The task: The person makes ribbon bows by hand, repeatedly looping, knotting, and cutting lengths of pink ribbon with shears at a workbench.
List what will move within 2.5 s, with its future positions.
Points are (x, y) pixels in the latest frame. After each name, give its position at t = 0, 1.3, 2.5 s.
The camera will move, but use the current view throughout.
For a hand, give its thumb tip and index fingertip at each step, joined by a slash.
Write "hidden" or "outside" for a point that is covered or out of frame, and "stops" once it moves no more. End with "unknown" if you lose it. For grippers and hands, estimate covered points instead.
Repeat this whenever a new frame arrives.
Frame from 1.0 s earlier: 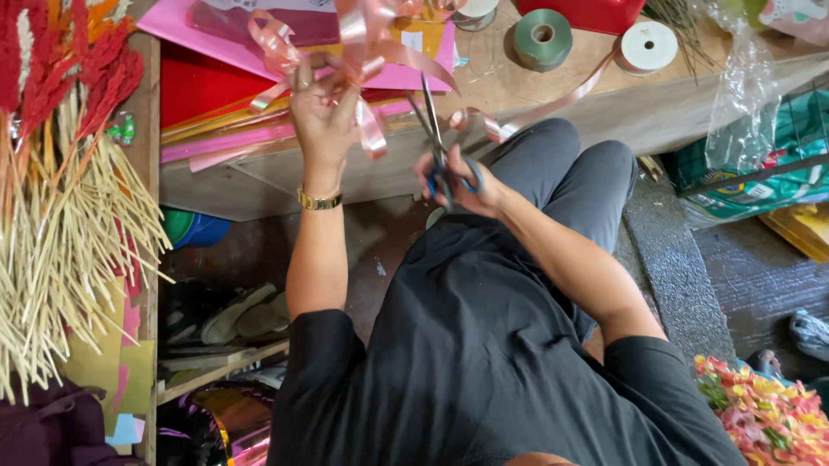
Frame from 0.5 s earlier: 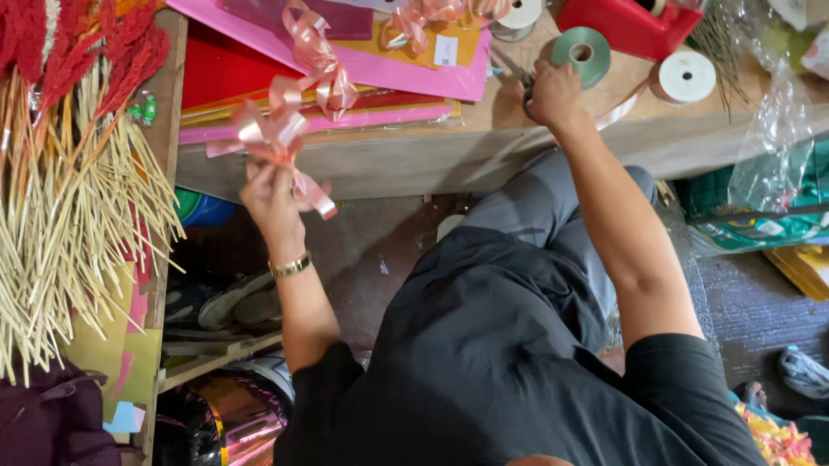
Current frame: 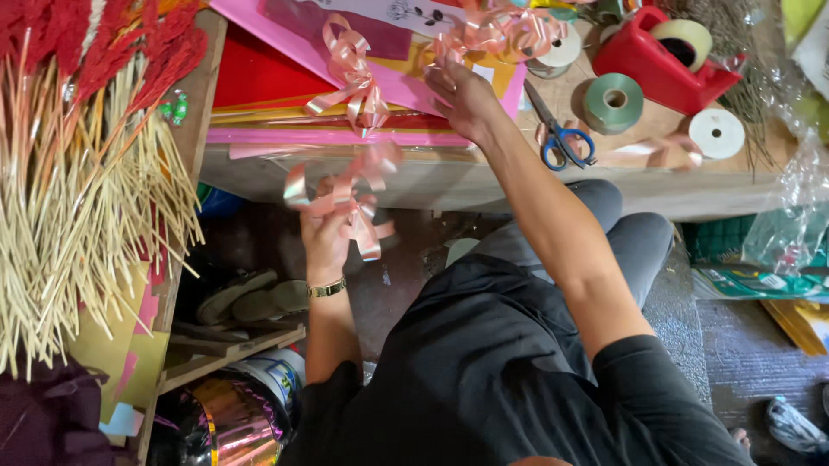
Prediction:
pink ribbon bow: (343, 201) (559, 327) (643, 195)
curly pink ribbon bow: (352, 75) hidden (537, 300)
left hand: (347, 204)/(349, 198) (549, 333)/(562, 324) (620, 216)/(620, 216)
right hand: (440, 60)/(431, 62) outside (638, 258)/(637, 247)

